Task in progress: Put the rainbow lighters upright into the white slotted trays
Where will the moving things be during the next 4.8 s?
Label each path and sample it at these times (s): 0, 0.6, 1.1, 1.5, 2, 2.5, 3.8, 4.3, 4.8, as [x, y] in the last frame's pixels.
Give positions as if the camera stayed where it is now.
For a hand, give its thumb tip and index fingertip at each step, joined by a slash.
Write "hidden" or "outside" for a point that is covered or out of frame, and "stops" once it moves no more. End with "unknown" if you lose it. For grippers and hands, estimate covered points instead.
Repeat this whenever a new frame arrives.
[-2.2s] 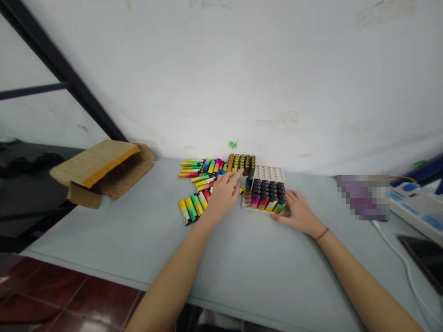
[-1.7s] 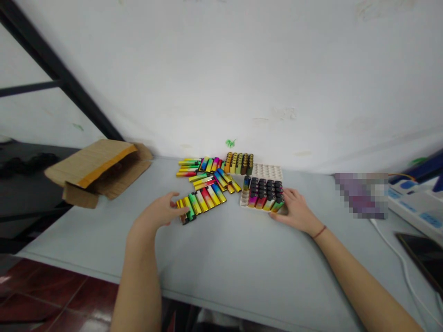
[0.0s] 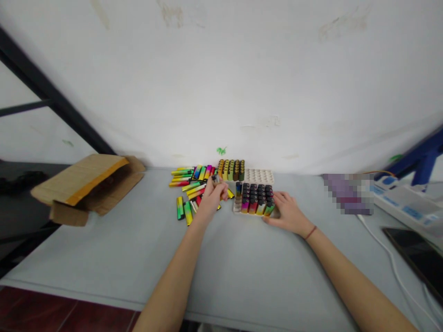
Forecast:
yellow and white lighter: [217, 182] [225, 189] [220, 192] [219, 190] [216, 190] [216, 191] [237, 195] stops
left hand: [228, 181]/[221, 181] [222, 175]/[230, 186] [218, 180]/[220, 197] [217, 181]/[219, 196] [210, 179]/[217, 195] [212, 183]/[217, 194] [235, 192]/[238, 188] [236, 194]/[239, 189] [211, 183]/[215, 179]

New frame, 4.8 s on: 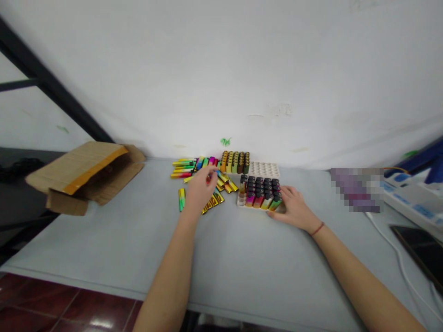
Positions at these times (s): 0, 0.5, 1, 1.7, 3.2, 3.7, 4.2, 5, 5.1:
green and yellow lighter: [182, 200] [183, 201] [173, 185] [207, 182] [220, 183] [213, 182] [212, 181] [237, 187] [240, 188]
left hand: [215, 175]/[218, 171] [186, 189]/[179, 194] [171, 178]/[170, 178] [204, 173]/[206, 170] [213, 169]/[219, 186] [205, 165]/[216, 185] [205, 169]/[215, 184] [238, 183]/[241, 178] [239, 186]/[243, 181]

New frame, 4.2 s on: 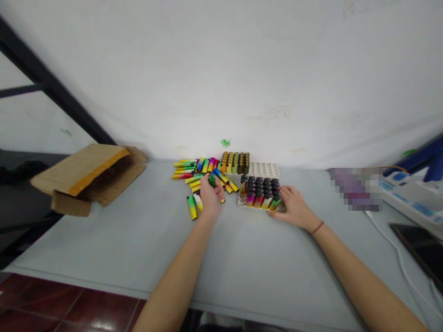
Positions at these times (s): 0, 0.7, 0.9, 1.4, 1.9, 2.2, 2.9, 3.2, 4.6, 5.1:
green and yellow lighter: [213, 182] [237, 187] [240, 188] stops
green and yellow lighter: [192, 207] [192, 207] [192, 207] [192, 207] [192, 207] [193, 206] [185, 186] [213, 173] [215, 182] [214, 182]
left hand: [206, 169]/[215, 184] [238, 183]/[241, 178] [239, 185]/[243, 181] [240, 189]/[242, 185] [207, 178]/[204, 183] [195, 202]/[185, 203] [191, 176]/[188, 182] [221, 166]/[216, 172] [209, 174]/[216, 186] [209, 173]/[217, 184]

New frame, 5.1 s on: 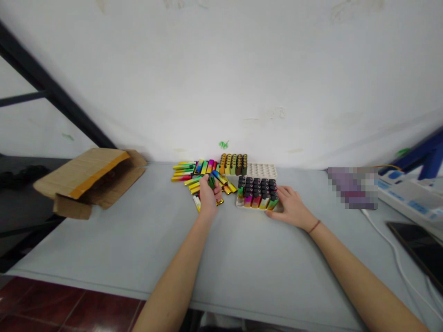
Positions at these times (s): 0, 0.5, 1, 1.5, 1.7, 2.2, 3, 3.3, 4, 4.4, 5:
green and yellow lighter: [212, 184] [224, 175] [235, 190] [239, 193] stops
yellow and white lighter: [197, 203] [197, 203] [197, 203] [197, 203] [197, 203] [197, 203] [188, 210] [190, 208] [218, 181] [215, 185] [213, 185]
left hand: [208, 175]/[215, 185] [227, 175]/[228, 173] [235, 187]/[238, 183] [237, 191]/[240, 186] [238, 193]/[240, 188] [238, 194]/[240, 191] [199, 204]/[194, 204] [199, 199]/[194, 202] [213, 163]/[222, 182] [212, 174]/[217, 188] [210, 173]/[213, 186]

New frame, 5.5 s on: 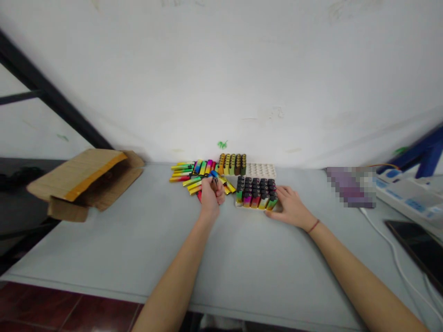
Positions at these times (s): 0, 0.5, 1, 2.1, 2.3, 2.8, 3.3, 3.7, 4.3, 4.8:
white slotted tray of black-topped lighters: [257, 201] [257, 201] [257, 201] [257, 201] [255, 201] [271, 202] [309, 189] [300, 181] [271, 171] [262, 169]
empty white slotted tray: [261, 171] [261, 171] [261, 171] [261, 171] [261, 171] [261, 171] [261, 170] [256, 194] [259, 197] [258, 198]
yellow and white lighter: [215, 185] [224, 185] [231, 191] [239, 197] [239, 198] hidden hidden hidden hidden hidden
left hand: [212, 174]/[216, 189] [222, 172]/[228, 184] [233, 186]/[231, 182] [241, 200]/[233, 199] [239, 206]/[232, 200] [231, 196]/[237, 195] [267, 188]/[267, 183] [261, 212]/[267, 204] [264, 213]/[269, 209] [261, 214]/[268, 210]
right hand: [265, 211]/[266, 191] [265, 211]/[266, 191] [266, 211]/[265, 190] [265, 211]/[266, 190] [264, 212]/[266, 190] [278, 213]/[276, 191] [312, 204]/[311, 193] [304, 191]/[306, 185] [277, 178]/[278, 173] [267, 176]/[271, 171]

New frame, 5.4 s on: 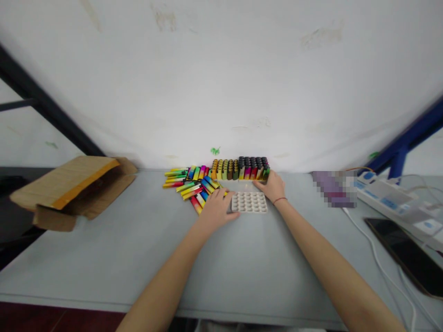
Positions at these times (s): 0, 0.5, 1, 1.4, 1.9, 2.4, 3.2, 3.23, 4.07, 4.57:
empty white slotted tray: [249, 202] [253, 206] stops
blue and yellow lighter: [206, 197] [206, 197] [206, 197] [206, 197] [209, 198] [209, 182] [215, 193] [214, 194] [209, 193] [209, 195]
left hand: [237, 213]/[235, 195] [242, 218]/[241, 199] [238, 209]/[237, 198] [194, 186]/[196, 183] [209, 190]/[207, 190] [212, 184]/[213, 183] [210, 180]/[219, 194] [209, 181]/[218, 195] [205, 183]/[212, 195] [206, 189]/[211, 198]
right hand: [255, 180]/[264, 174] [259, 220]/[260, 196] [265, 222]/[263, 201] [264, 222]/[263, 201] stops

